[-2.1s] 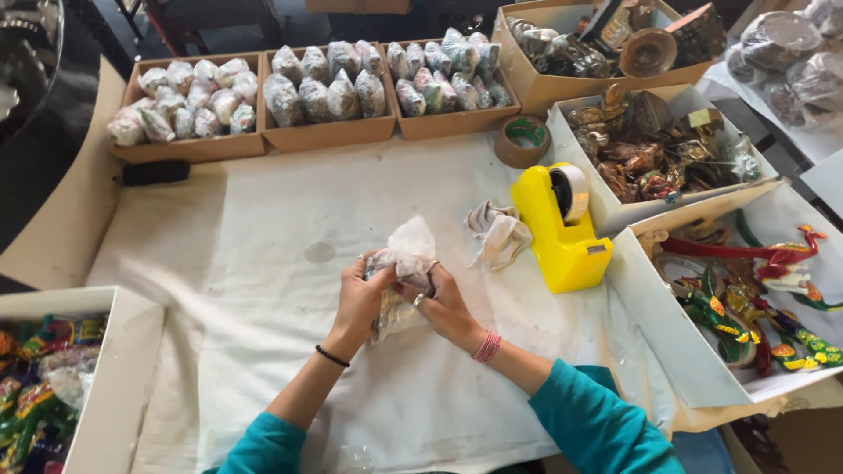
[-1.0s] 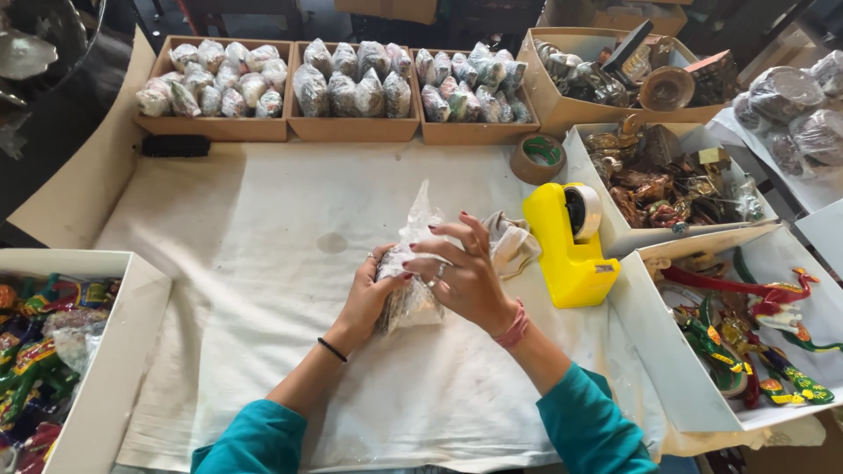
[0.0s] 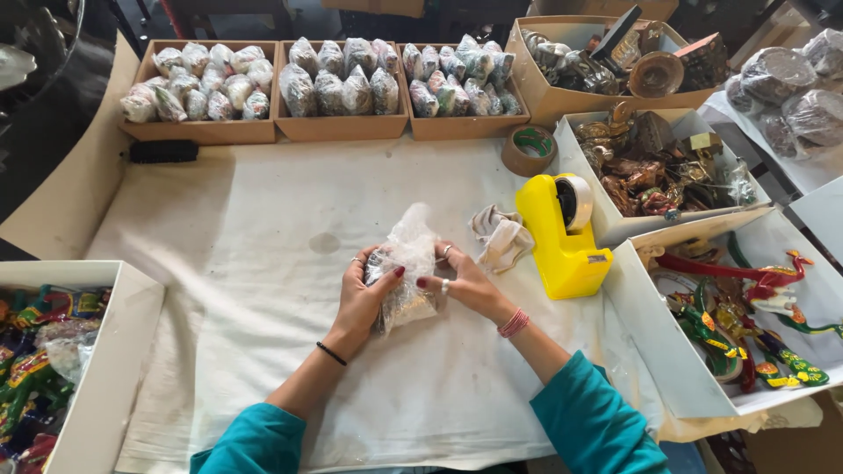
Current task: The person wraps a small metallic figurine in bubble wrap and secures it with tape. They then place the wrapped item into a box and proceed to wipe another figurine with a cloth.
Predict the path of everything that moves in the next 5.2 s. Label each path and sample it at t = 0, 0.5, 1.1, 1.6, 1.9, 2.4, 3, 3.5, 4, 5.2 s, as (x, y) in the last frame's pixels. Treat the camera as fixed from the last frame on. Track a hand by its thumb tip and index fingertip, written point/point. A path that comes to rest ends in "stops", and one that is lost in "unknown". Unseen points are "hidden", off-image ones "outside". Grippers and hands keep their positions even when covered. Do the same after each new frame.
bubble-wrapped metallic figurine: (404, 276) (397, 280) (391, 277) (396, 286) (399, 286) (397, 283) (394, 289) (389, 284) (388, 288) (407, 271)
left hand: (399, 269)/(389, 248) (397, 270)/(387, 245) (394, 275)/(386, 237) (405, 275)/(390, 244) (406, 279)/(392, 248) (405, 278)/(394, 249) (397, 278)/(394, 243) (384, 280)/(385, 240) (376, 258)/(379, 248) (349, 242)/(385, 242)
right hand: (421, 277)/(418, 247) (418, 281)/(412, 262) (409, 303)/(398, 277) (426, 291)/(402, 281) (444, 265)/(418, 261) (395, 277)/(405, 239) (423, 300)/(403, 287) (405, 318)/(388, 298) (397, 326)/(384, 292) (424, 292)/(423, 264)

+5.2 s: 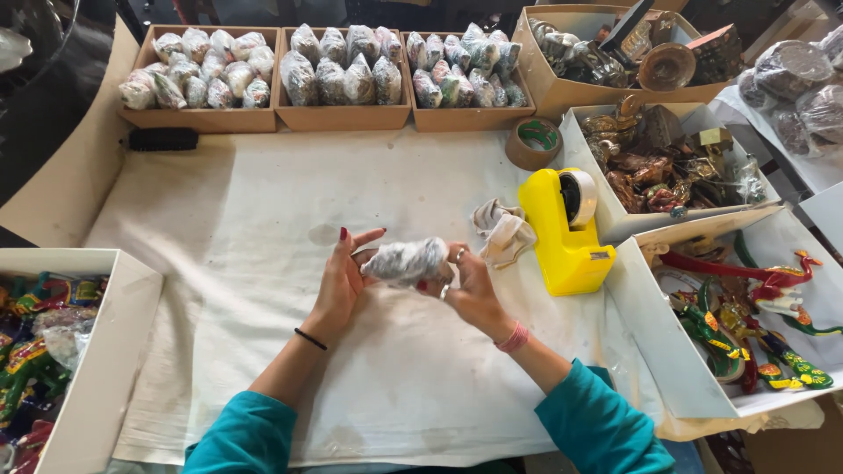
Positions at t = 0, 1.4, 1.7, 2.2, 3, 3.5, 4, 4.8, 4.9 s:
bubble-wrapped metallic figurine: (406, 262) (382, 270) (371, 269) (372, 271) (372, 271) (372, 272) (371, 271) (369, 276) (368, 278)
strip of clear tape: hidden hidden hidden (582, 218) (597, 233) (605, 265) (600, 262) (411, 265) (381, 260)
left hand: (346, 232)/(384, 232) (382, 256)/(378, 241) (374, 250)/(364, 243) (366, 249)/(353, 246) (368, 247)/(353, 248) stops
right hand: (422, 284)/(422, 256) (483, 232)/(495, 216) (608, 202)/(615, 198) (588, 228)/(595, 234) (609, 249)/(608, 247) (603, 274)/(613, 256) (586, 270)/(610, 255) (416, 285)/(422, 253) (385, 282)/(389, 250)

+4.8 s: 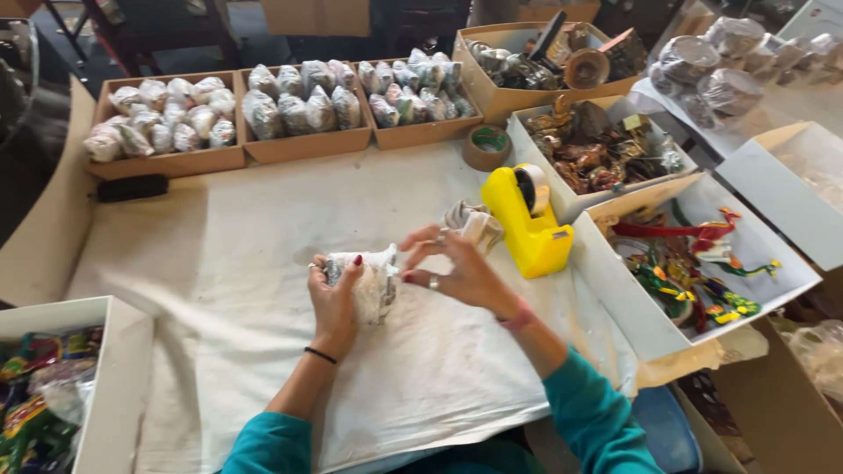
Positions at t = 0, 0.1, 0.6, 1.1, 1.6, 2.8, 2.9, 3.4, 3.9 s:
bubble-wrapped metallic figurine: (361, 284) (361, 284) (358, 281) (363, 278) (365, 279) (372, 278) (369, 279) (354, 260) (385, 238)
strip of clear tape: (400, 262) (372, 263) (363, 264) hidden hidden hidden hidden hidden hidden
left hand: (356, 259)/(341, 265) (354, 259)/(340, 265) (351, 253)/(338, 262) (336, 254)/(338, 264) (372, 269)/(345, 267) (334, 259)/(346, 261) (330, 256)/(346, 257) (319, 244)/(340, 240) (336, 248)/(360, 247)
right hand: (408, 279)/(409, 250) (379, 283)/(378, 252) (367, 275)/(368, 245) (362, 268)/(377, 242) (375, 268)/(381, 242) (400, 273)/(399, 220) (379, 295)/(379, 241) (373, 310)/(366, 250) (402, 245)/(400, 222)

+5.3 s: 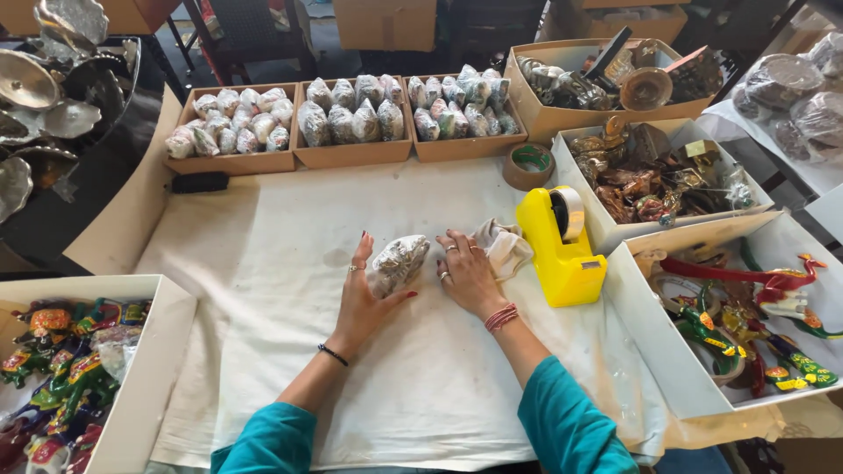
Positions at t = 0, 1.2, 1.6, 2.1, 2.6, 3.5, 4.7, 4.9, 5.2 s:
bubble-wrapped metallic figurine: (396, 265) (350, 176) (299, 71) (316, 77) (317, 77) (329, 80) stops
dark shiny metal figurine: (580, 90) (580, 90) (580, 90) (580, 90) (580, 90) (580, 90) (580, 90) (583, 84) (612, 50)
left hand: (412, 291)/(365, 234) (362, 187)/(350, 163) (319, 82)/(302, 72) (337, 84)/(310, 74) (339, 90)/(309, 57) (408, 195)/(383, 158) (465, 287)/(456, 244) stops
right hand: (441, 264)/(440, 237) (437, 262)/(434, 237) (435, 265)/(431, 240) (435, 266)/(430, 240) (437, 265)/(431, 240) (442, 268)/(438, 242) (575, 83)/(598, 56) (582, 93)/(592, 74) (610, 48)/(617, 44)

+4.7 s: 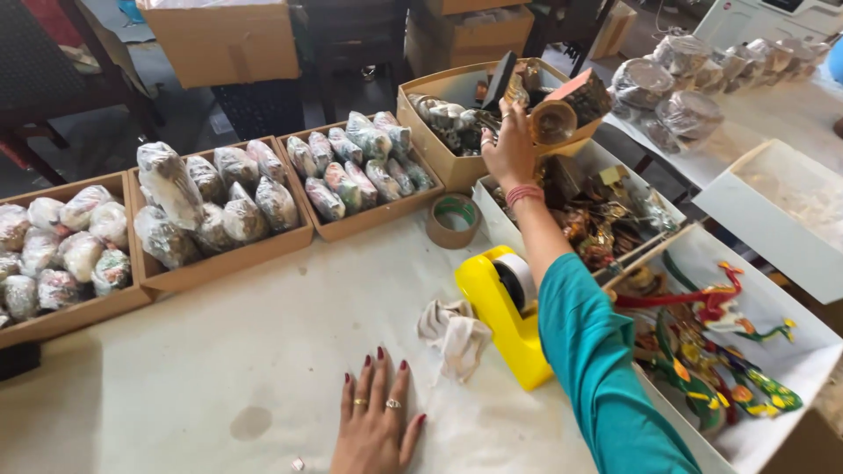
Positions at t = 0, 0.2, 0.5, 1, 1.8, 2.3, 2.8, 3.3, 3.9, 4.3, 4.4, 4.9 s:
dark shiny metal figurine: (482, 128) (491, 126) (519, 95) (430, 260) (311, 406) (324, 439) (311, 433) (341, 453) (303, 429) outside stops
off-white wiping cloth: (453, 337) (453, 337) (453, 337) (453, 337) (453, 337) (464, 330) (446, 327) (423, 316) (412, 323) (376, 394) (362, 400) (343, 396)
left hand: (421, 416)/(399, 365) (421, 416)/(400, 363) (423, 411)/(401, 362) (399, 408)/(364, 359) (270, 385)/(276, 387) (297, 406)/(271, 400) (317, 420)/(273, 389) (346, 437)/(303, 394) (324, 410)/(260, 376) (366, 458)/(329, 421) (352, 451)/(344, 434) (272, 436)/(282, 419)
right hand: (486, 130)/(505, 99) (491, 135)/(498, 113) (516, 92)/(523, 87) (439, 228)/(437, 229) (338, 427)/(358, 397) (402, 351)/(416, 314) (412, 343)/(425, 308) (434, 334)/(426, 317) (425, 322)/(413, 308) (395, 366)/(359, 370) (378, 393)/(356, 386) (416, 343)/(402, 341)

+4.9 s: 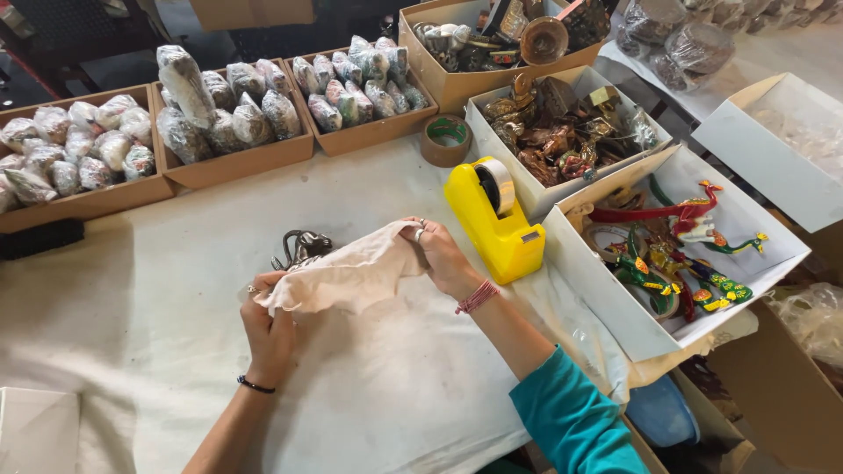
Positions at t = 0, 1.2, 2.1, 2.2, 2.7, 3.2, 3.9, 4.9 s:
off-white wiping cloth: (345, 274) (375, 293) (317, 284) (312, 282) (327, 271) (352, 278) (339, 277) (350, 282)
left hand: (285, 292)/(293, 281) (317, 288)/(325, 271) (270, 264)/(286, 266) (276, 265)/(281, 264) (294, 277)/(264, 237) (311, 291)/(304, 274) (317, 286)/(322, 260) (342, 294)/(317, 262)
right hand: (408, 231)/(395, 228) (398, 247)/(389, 250) (383, 250)/(369, 222) (384, 250)/(374, 222) (382, 262)/(370, 235) (389, 235)/(388, 240) (339, 331)/(325, 308) (368, 273)/(354, 272)

